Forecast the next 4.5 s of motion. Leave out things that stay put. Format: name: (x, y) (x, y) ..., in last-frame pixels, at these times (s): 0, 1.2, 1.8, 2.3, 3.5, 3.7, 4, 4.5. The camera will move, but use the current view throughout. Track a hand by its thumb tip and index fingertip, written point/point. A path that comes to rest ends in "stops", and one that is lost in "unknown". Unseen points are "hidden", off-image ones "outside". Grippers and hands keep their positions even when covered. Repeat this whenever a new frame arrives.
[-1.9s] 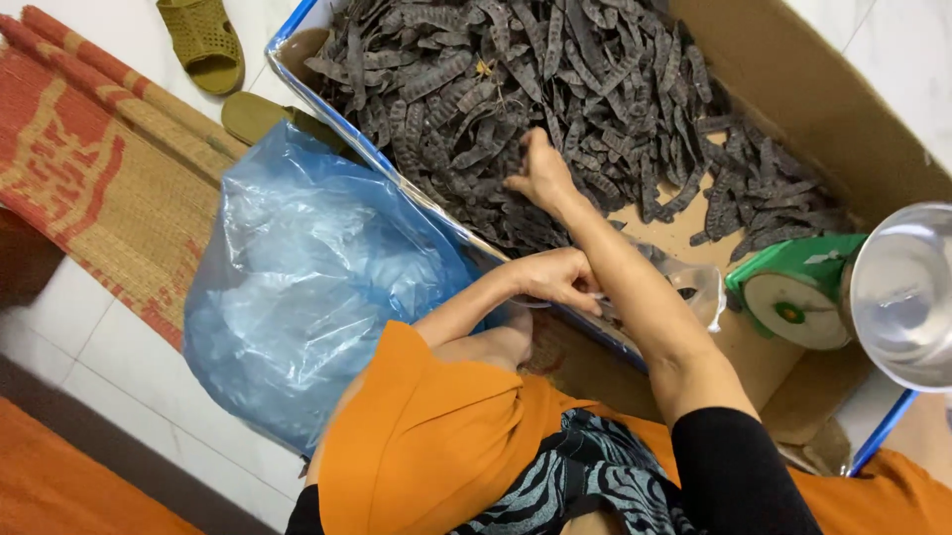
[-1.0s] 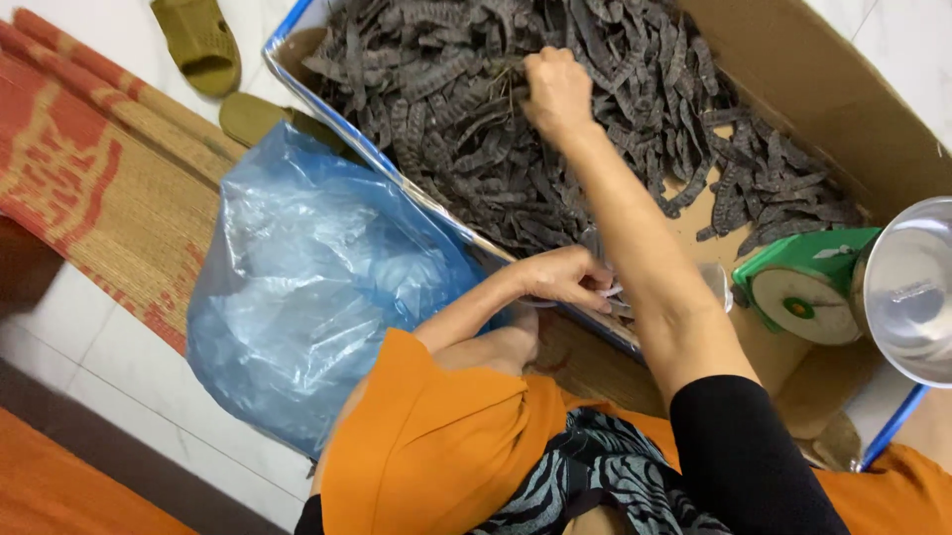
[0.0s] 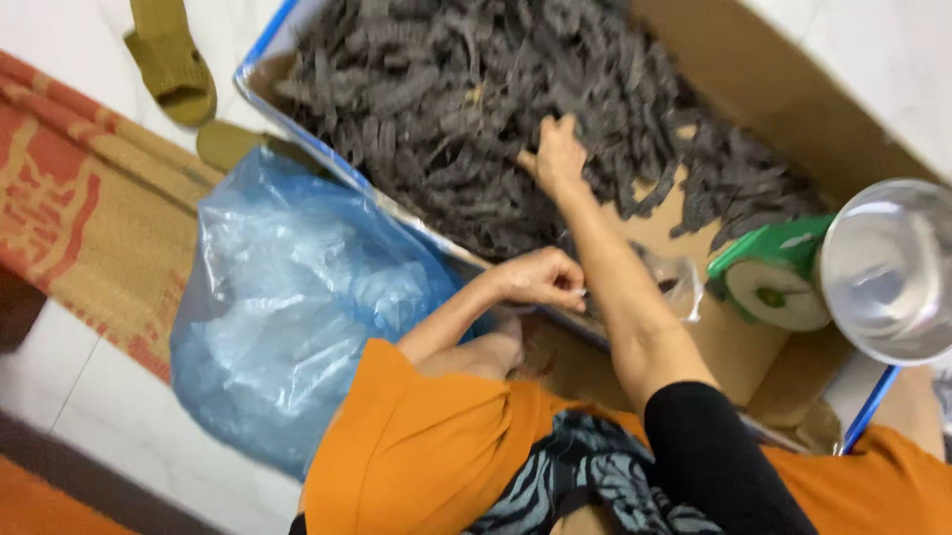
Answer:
small clear plastic bag: (643, 282) (614, 283) (623, 290) (613, 290) (605, 281) (605, 278) (619, 283) (614, 278)
handful of dark dried pods: hidden hidden hidden (558, 147) (555, 137) (590, 142) hidden hidden
left hand: (580, 312)/(563, 302) (565, 231)/(578, 226) (574, 309)/(576, 308) stops
right hand: (520, 159)/(546, 131) (609, 276)/(604, 255) (521, 196)/(538, 169) (545, 151)/(551, 152) (549, 144)/(551, 126) (573, 146)/(588, 137) (548, 177)/(553, 162) (561, 195)/(574, 174)

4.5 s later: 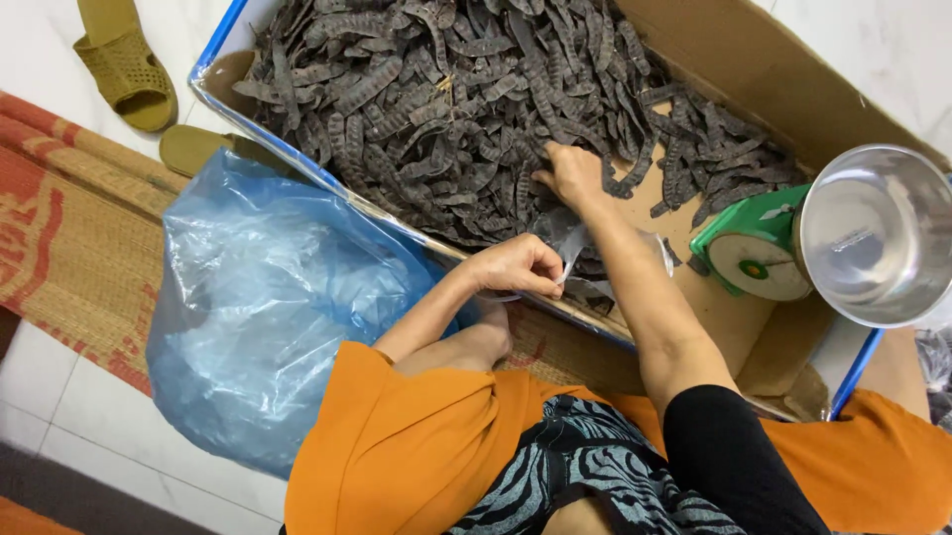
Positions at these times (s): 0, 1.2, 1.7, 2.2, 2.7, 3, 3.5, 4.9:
handful of dark dried pods: hidden (587, 99) (552, 113) (660, 168) (582, 226) (576, 224) hidden hidden
left hand: (557, 295)/(555, 295) (558, 293)/(557, 293) (559, 282)/(559, 284) (544, 221)/(554, 217) (546, 221)/(559, 199) (546, 220)/(555, 189) (541, 213)/(548, 186) (555, 268)/(558, 270)
right hand: (539, 178)/(551, 155) (568, 117)/(579, 109) (537, 134)/(559, 113) (608, 189)/(627, 171) (605, 239)/(603, 218) (598, 250)/(593, 226) (652, 229)/(675, 214) (572, 102)/(578, 95)

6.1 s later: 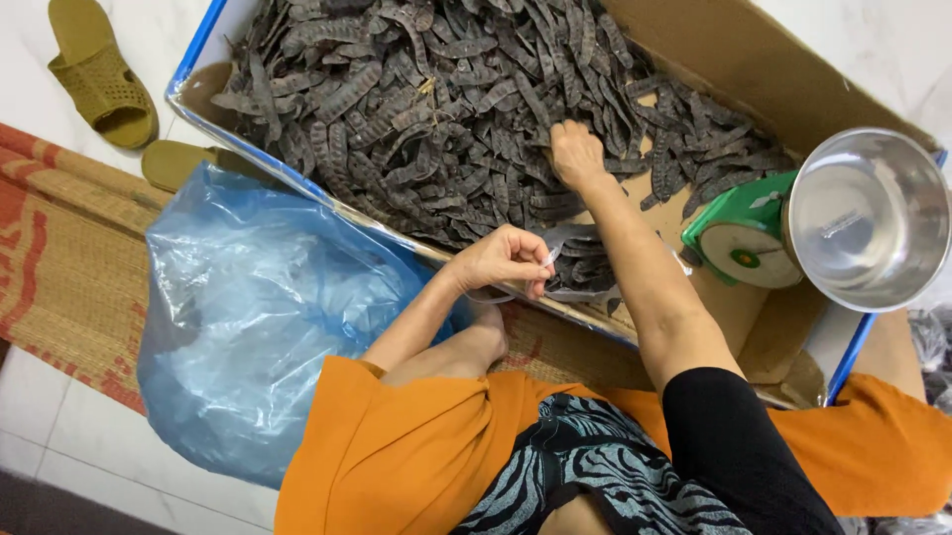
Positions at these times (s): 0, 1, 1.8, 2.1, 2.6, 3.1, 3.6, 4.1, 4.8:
handful of dark dried pods: (550, 141) (553, 117) (596, 131) (647, 174) (577, 244) hidden hidden hidden hidden
handful of dark dried pods: hidden hidden hidden hidden hidden hidden (570, 108) (540, 143) (617, 157)
left hand: (545, 271)/(548, 273) (546, 271)/(547, 273) (546, 257)/(555, 256) (541, 237)/(559, 209) (544, 251)/(566, 222) (546, 275)/(568, 266) (546, 276)/(568, 266) (545, 275)/(567, 265) (543, 244)/(562, 211)
right hand: (555, 143)/(558, 139) (552, 132)/(562, 102) (573, 135)/(583, 120) (622, 174)/(621, 169) (580, 267)/(585, 227) (562, 143)/(548, 122) (565, 116)/(571, 102) (540, 169)/(544, 142) (606, 158)/(604, 152)

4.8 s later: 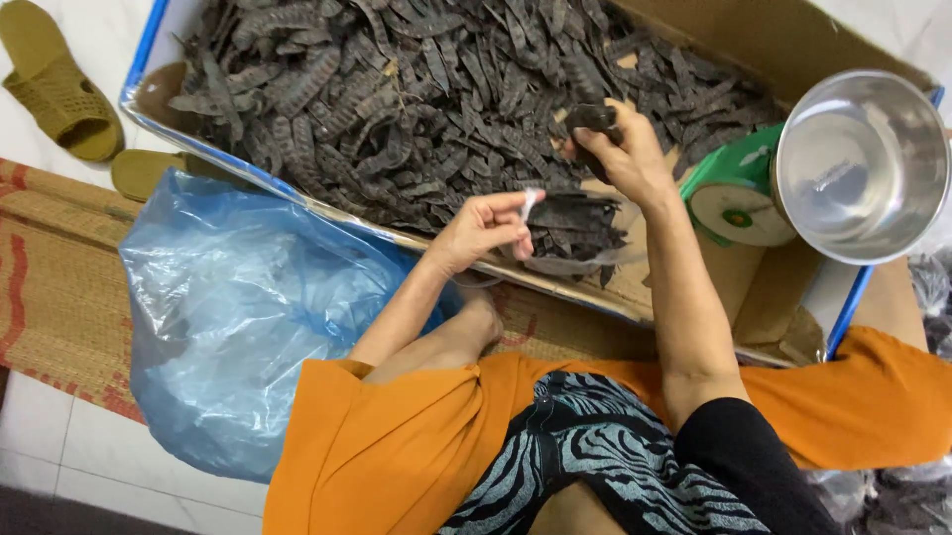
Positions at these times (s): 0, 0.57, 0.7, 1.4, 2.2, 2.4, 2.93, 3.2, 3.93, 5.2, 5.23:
small clear plastic bag: (574, 233) (572, 230) (570, 233) (564, 222) (931, 161) (948, 157) (899, 155) (892, 162) (888, 153) (922, 151) (922, 151)
handful of dark dried pods: (592, 131) (570, 208) (560, 215) hidden hidden hidden hidden hidden hidden hidden hidden
few dark dried pod pieces: hidden hidden hidden (664, 212) (664, 212) (664, 212) (664, 212) (664, 212) (664, 212) (620, 207) (610, 209)
left hand: (522, 228)/(539, 193) (521, 225)/(535, 183) (524, 230)/(540, 190) (538, 247)/(562, 213) (472, 168)/(462, 141) (470, 166)/(461, 140) (473, 167)/(462, 140) stops
right hand: (581, 133)/(578, 126) (594, 235)/(585, 218) (581, 229)/(571, 212) (554, 241)/(561, 225) outside outside outside outside outside (631, 218)/(633, 213) (618, 223)/(622, 216)

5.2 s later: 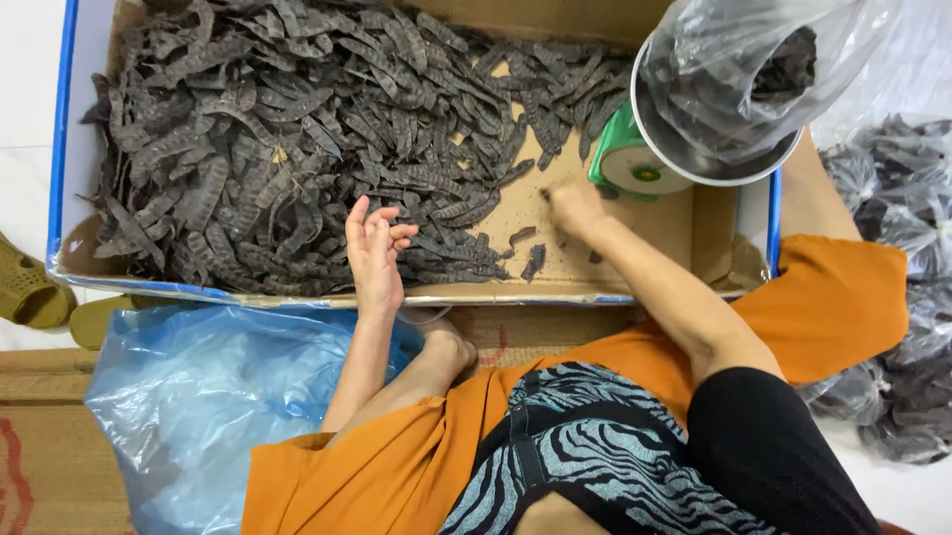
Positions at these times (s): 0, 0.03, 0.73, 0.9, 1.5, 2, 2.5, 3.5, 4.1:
small clear plastic bag: (736, 77) (736, 77) (736, 77) (736, 77) (736, 77) (736, 77) (748, 55) (534, 181) (475, 241)
few dark dried pod pieces: (547, 195) (539, 199) (848, 29) (869, 26) (866, 42) hidden hidden hidden hidden
left hand: (381, 218)/(366, 194) (381, 219)/(366, 194) (381, 213)/(367, 190) (381, 214)/(367, 191) (384, 215)/(371, 192) (385, 215)/(372, 191) (387, 217)/(374, 193) (399, 218)/(384, 188) (451, 231)/(459, 234)
right hand: (557, 202)/(558, 197) (546, 211)/(548, 203) (826, 45)/(843, 22) (846, 37)/(867, 27) (833, 61)/(890, 38) (891, 41)/(949, 24) outside (592, 134)/(597, 87) (505, 239)/(492, 219)

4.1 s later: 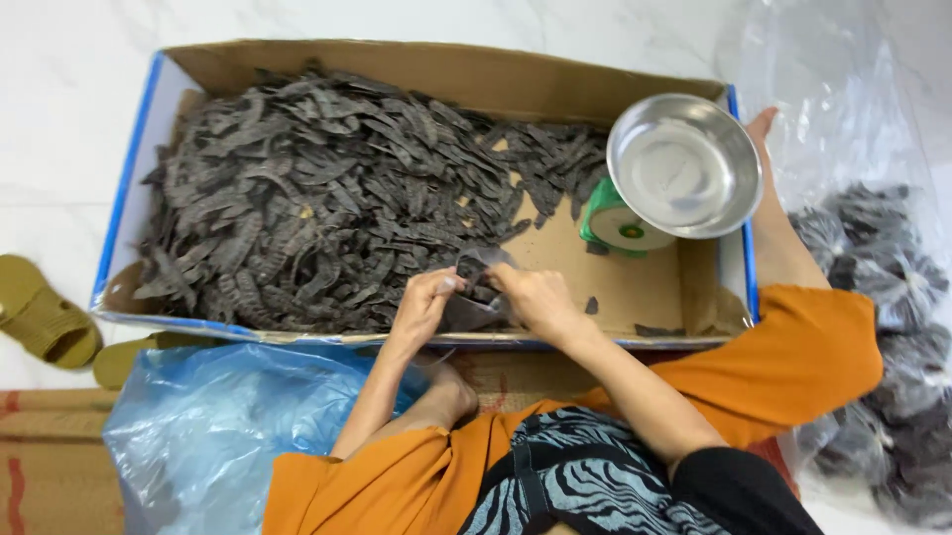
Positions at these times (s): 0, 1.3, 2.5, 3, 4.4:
small clear plastic bag: (476, 291) (463, 293) (490, 267) (506, 284) (492, 281)
left hand: (454, 282)/(461, 285) (448, 283)/(460, 281) (477, 275)/(472, 277) (499, 254)/(502, 253) (487, 275)/(497, 237)
right hand: (502, 289)/(491, 271) (461, 303)/(458, 302) (517, 239)/(512, 234) (538, 265)/(532, 258) (501, 276)/(504, 269)

